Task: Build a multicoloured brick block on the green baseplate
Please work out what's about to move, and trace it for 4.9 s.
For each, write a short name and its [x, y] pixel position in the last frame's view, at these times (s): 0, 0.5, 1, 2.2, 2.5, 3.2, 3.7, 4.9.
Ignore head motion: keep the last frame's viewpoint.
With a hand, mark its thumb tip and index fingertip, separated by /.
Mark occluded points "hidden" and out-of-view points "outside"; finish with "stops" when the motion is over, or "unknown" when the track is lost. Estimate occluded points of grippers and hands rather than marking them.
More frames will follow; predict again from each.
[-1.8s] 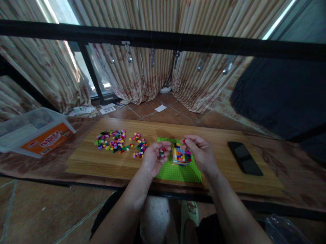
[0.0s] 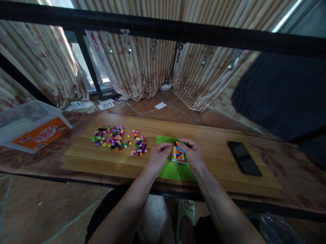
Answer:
left hand: [173, 148]/[175, 147] [161, 137]/[168, 141] [151, 132]/[168, 134] [151, 139]/[154, 146] unknown
right hand: [177, 142]/[178, 141] [190, 135]/[190, 134] [172, 148]/[168, 146] [151, 152]/[149, 149] [148, 151]/[146, 150] [148, 156]/[145, 155] [148, 156]/[145, 156] [158, 154]/[156, 153]

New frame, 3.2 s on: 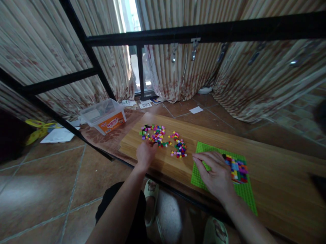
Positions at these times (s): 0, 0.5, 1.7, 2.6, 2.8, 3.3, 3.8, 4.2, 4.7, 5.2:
small black brick: hidden hidden [208, 158] [241, 159] [227, 156] [227, 157] [226, 157] hidden hidden hidden
left hand: [156, 144]/[153, 145] [157, 143]/[156, 142] [209, 157]/[199, 163] [215, 153]/[214, 156] [220, 158]/[222, 156] [223, 162]/[225, 157] [224, 165]/[225, 159] [227, 167]/[228, 160] [228, 168]/[228, 160] [221, 158]/[223, 158]
right hand: [196, 160]/[192, 159] [195, 161]/[191, 159] [209, 162]/[208, 159] [243, 161]/[243, 160] [232, 160]/[229, 158] [230, 159]/[230, 157] [233, 155]/[232, 151] [232, 156]/[231, 151] stops

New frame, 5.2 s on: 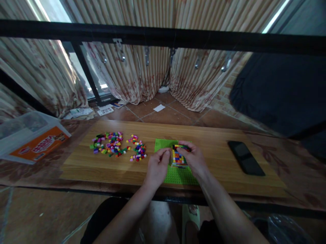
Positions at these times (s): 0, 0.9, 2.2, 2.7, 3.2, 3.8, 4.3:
small magenta brick: hidden [159, 150] [173, 148] [172, 149] [173, 150] [174, 149] hidden
left hand: [169, 151]/[173, 150] [148, 140]/[164, 141] [169, 154]/[172, 150] [173, 158]/[176, 150] [175, 160]/[176, 151] stops
right hand: [177, 147]/[178, 143] [167, 154]/[163, 149] [177, 149]/[174, 149] [175, 151]/[170, 149] [176, 152]/[172, 147] [175, 148]/[176, 144] [174, 147]/[174, 145]

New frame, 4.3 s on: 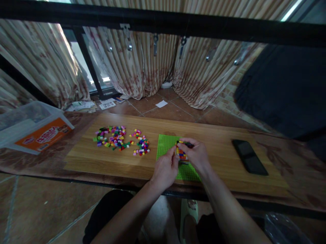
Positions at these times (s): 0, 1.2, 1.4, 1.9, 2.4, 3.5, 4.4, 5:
small pale pink brick: hidden [171, 151] [189, 142] [185, 145] [180, 150] [182, 149] hidden hidden
left hand: [179, 156]/[179, 147] [153, 135]/[169, 135] [162, 140]/[169, 141] [178, 150]/[179, 148] [180, 155]/[184, 150] [183, 158]/[185, 150] [164, 139]/[172, 143] [151, 135]/[168, 135]
right hand: [178, 143]/[178, 141] [171, 152]/[169, 152] [188, 144]/[186, 143] [187, 147]/[184, 146] [184, 149]/[180, 148] [183, 145]/[184, 140] [194, 138]/[193, 135] [165, 157]/[163, 154]

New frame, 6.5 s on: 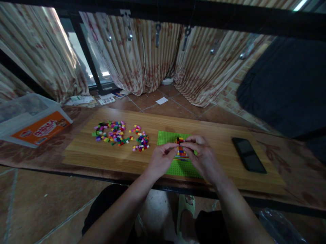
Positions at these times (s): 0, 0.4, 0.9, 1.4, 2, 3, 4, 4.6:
small white brick: hidden hidden hidden hidden [163, 147] [172, 144] [179, 145] [179, 146]
left hand: [178, 150]/[182, 147] [180, 153]/[185, 148] [181, 152]/[185, 147] [180, 153]/[183, 147] [158, 132]/[171, 136] [176, 144]/[176, 148] [176, 150]/[182, 146] [179, 151]/[183, 145]
right hand: [184, 148]/[178, 146] [184, 147]/[179, 144] [184, 144]/[184, 139] [183, 143]/[184, 139] [193, 138]/[190, 136] [174, 147]/[171, 144] [181, 145]/[180, 146] [182, 143]/[183, 136]

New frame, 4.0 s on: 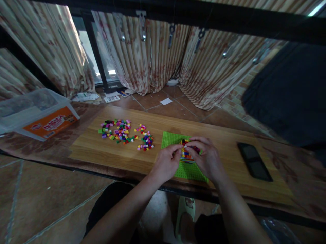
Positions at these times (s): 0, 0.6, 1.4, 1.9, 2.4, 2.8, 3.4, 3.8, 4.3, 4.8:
small blue-violet brick: hidden hidden hidden hidden hidden hidden hidden hidden [145, 136] [156, 141]
left hand: [182, 151]/[188, 148] [184, 153]/[189, 147] [176, 148]/[179, 144] [141, 146]/[137, 138] [142, 150]/[142, 139] [144, 148]/[146, 139] [142, 146]/[146, 139] [144, 141]/[146, 141] [143, 136]/[146, 139] [157, 139]/[155, 145]
right hand: [186, 147]/[185, 148] [188, 145]/[189, 138] [190, 141]/[190, 138] [207, 139]/[205, 137] [154, 155]/[152, 138] [149, 148]/[146, 136] [149, 148]/[145, 145] [150, 149]/[144, 145] [150, 145]/[148, 142] [154, 144]/[152, 141]

